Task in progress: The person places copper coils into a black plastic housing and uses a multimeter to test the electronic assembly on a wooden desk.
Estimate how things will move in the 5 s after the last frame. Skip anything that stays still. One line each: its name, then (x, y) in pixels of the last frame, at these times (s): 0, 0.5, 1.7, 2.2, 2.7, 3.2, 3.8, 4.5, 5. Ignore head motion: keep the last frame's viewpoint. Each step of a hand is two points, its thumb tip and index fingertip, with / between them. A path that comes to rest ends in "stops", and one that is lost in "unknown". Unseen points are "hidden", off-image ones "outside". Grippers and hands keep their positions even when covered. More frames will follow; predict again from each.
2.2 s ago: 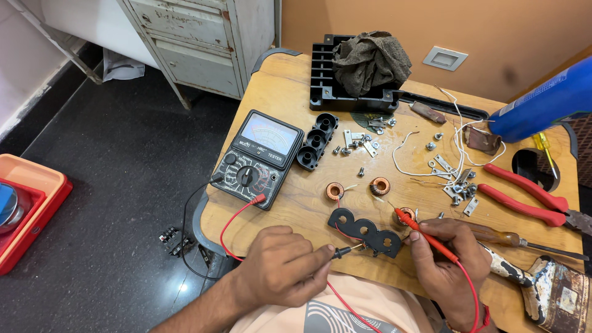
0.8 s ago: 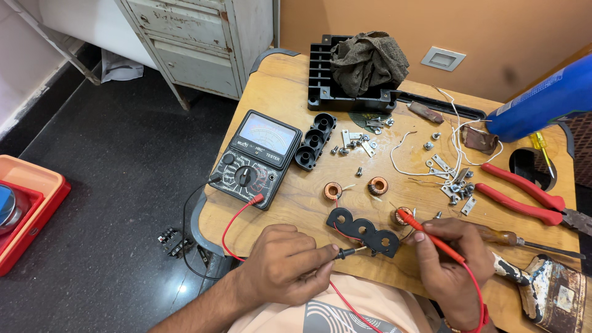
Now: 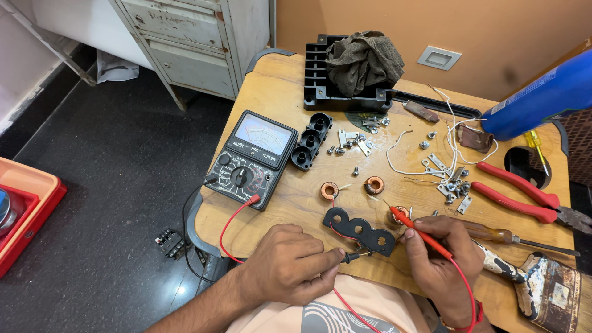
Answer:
red test probe: (421, 232) (421, 233) (423, 264) stops
black test probe: (350, 257) (349, 257) (340, 195) (341, 196) (341, 197) (341, 198) (341, 197) (368, 209) (366, 206)
left hand: (334, 266)/(339, 256) (334, 267)/(339, 257) (339, 207)/(337, 195) (339, 209)/(337, 197) (338, 210)/(337, 197) (338, 211)/(336, 199) (338, 211)/(337, 197) (366, 219)/(365, 208) (364, 217)/(362, 205)
right hand: (412, 229)/(423, 226) (412, 229)/(423, 227) (417, 267)/(418, 267) stops

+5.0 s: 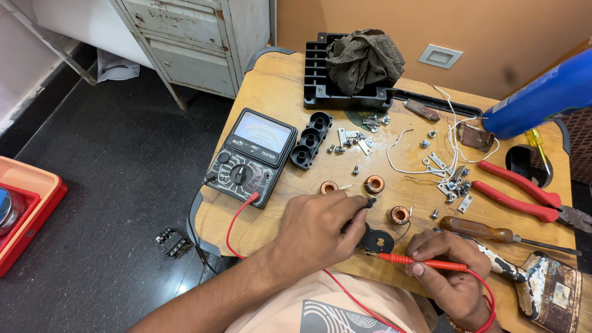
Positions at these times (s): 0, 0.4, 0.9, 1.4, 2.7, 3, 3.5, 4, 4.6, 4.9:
black analog multimeter: (251, 157) (251, 157) (251, 157) (251, 157) (251, 157) (251, 157) (251, 157) (251, 157) (258, 153) (122, 74)
red test probe: (422, 262) (421, 261) (422, 261) (422, 261) (442, 243) (385, 174) (300, 157) hidden hidden hidden
black test probe: (366, 204) (306, 215) (304, 213) (310, 208) (318, 198) (355, 203) (287, 202) (263, 190) (303, 163) (236, 235)
left hand: (364, 216)/(362, 204) (309, 220)/(306, 208) (307, 219)/(304, 207) (312, 215)/(309, 205) (314, 215)/(318, 190) (343, 221)/(357, 195) (313, 236)/(305, 168) (232, 207)/(236, 162) (271, 193)/(236, 111) (115, 83)/(104, 55)
right hand: (415, 265)/(417, 261) (413, 264)/(416, 263) (415, 263)/(419, 261) (414, 261)/(419, 258) (441, 243)/(445, 236) (388, 201)/(377, 180) (292, 185)/(284, 153) (273, 207)/(268, 178) (303, 176)/(292, 153) (256, 248)/(236, 225)

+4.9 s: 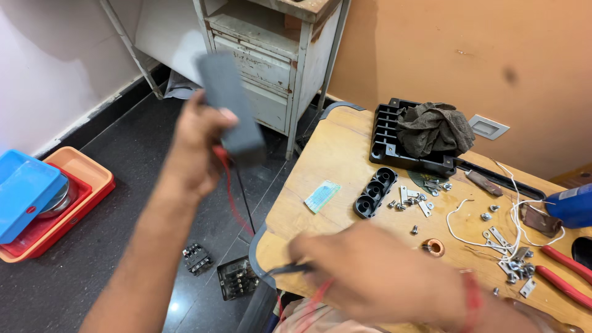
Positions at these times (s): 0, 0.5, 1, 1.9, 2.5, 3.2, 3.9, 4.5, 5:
black analog multimeter: (231, 109) (76, 42) (258, 92) (291, 174) (226, 68) (299, 145) (333, 142) stops
black test probe: (292, 269) hidden hidden hidden hidden hidden (272, 198) hidden hidden
black three-hole plate: (416, 293) (416, 293) (416, 293) (416, 293) (416, 293) (416, 293) (416, 293) (416, 293) (414, 308)
left hand: (233, 118)/(218, 91) (69, 47)/(29, 0) (232, 77)/(260, 76) (275, 110)/(293, 131) (164, 60)/(208, 62) (317, 126)/(313, 120) (335, 111)/(324, 126) (379, 237)/(377, 200) (390, 309)/(409, 279)
right hand: (325, 288)/(308, 261) (258, 275)/(243, 246) (277, 186)/(288, 113) (310, 180)/(304, 158) (268, 150)/(266, 167) (312, 115)/(295, 100) (355, 90)/(358, 82) (487, 303)/(486, 285) outside/(436, 301)

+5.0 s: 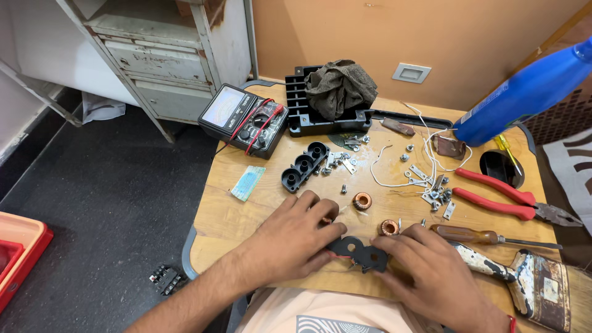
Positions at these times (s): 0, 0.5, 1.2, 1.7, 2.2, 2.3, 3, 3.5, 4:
black three-cup plastic housing: (304, 166) (304, 166) (335, 163) (367, 200) (365, 225) (364, 225) (371, 217) (370, 212) (366, 212)
black three-hole plate: (357, 252) (375, 281) stops
copper coil: (362, 201) (362, 201) (372, 206) (391, 216) (381, 231) (380, 231) (378, 217) (373, 209) (367, 210)
copper coil: (389, 228) (389, 228) (394, 223) (403, 230) (403, 248) (402, 248) (399, 249) (396, 250) hidden
left hand: (333, 259)/(345, 227) (295, 190)/(283, 160) (319, 185)/(313, 156) (347, 218)/(353, 188) (336, 245)/(350, 210) (332, 240)/(347, 210) (348, 231)/(355, 200) (348, 226)/(351, 198) (342, 220)/(352, 192)
right hand: (382, 276)/(377, 239) (399, 224)/(399, 197) (376, 221)/(369, 200) (391, 228)/(389, 203) (388, 242)/(378, 218) (386, 243)/(377, 218) (383, 235)/(378, 207) (384, 230)/(378, 203) (379, 226)/(371, 210)

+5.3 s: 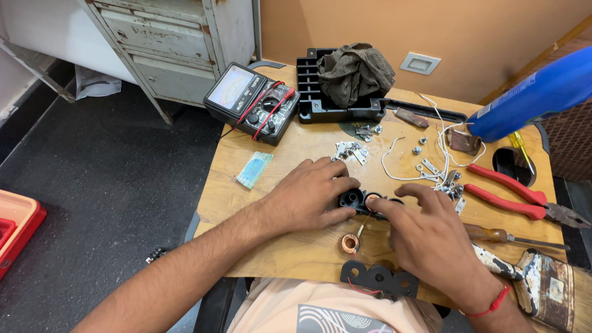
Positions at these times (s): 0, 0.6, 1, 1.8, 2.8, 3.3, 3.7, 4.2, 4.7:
copper coil: (350, 243) (350, 246) (342, 225) (357, 196) stops
left hand: (350, 219)/(354, 188) (339, 266)/(344, 234) (339, 242)/(339, 217) (347, 209)/(359, 188) (364, 209)/(359, 189) (353, 206)/(357, 189) (355, 206)/(358, 192) (356, 205)/(359, 191) (358, 209)/(353, 186)
right hand: (398, 228)/(374, 200) (383, 235)/(371, 210) (375, 229)/(369, 218) (373, 222)/(373, 211) (379, 217)/(379, 208) (385, 211)/(384, 204) (384, 208)/(383, 200) (387, 208)/(385, 202) (387, 213)/(387, 203)

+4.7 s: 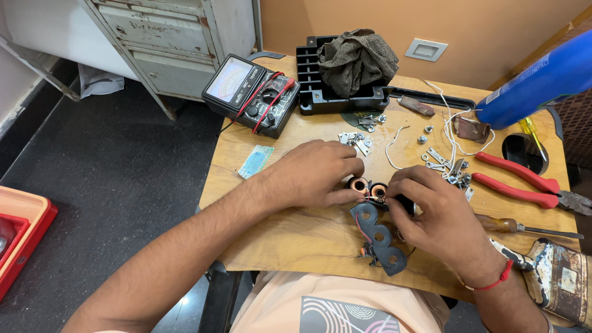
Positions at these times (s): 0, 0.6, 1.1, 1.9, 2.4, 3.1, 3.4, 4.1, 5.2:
left hand: (359, 200)/(354, 176) (351, 201)/(362, 185) (350, 200)/(362, 184) (356, 192)/(363, 178) (353, 194)/(355, 184) (357, 193)/(356, 185) (369, 200)/(362, 189) (356, 205)/(356, 192) (350, 189)/(342, 180)
right hand: (390, 204)/(389, 193) (379, 208)/(382, 198) (380, 208)/(381, 197) (379, 207)/(380, 199) (385, 208)/(385, 198) (382, 210)/(383, 198) (382, 210)/(383, 194) (383, 208)/(382, 186) (377, 210)/(379, 190)

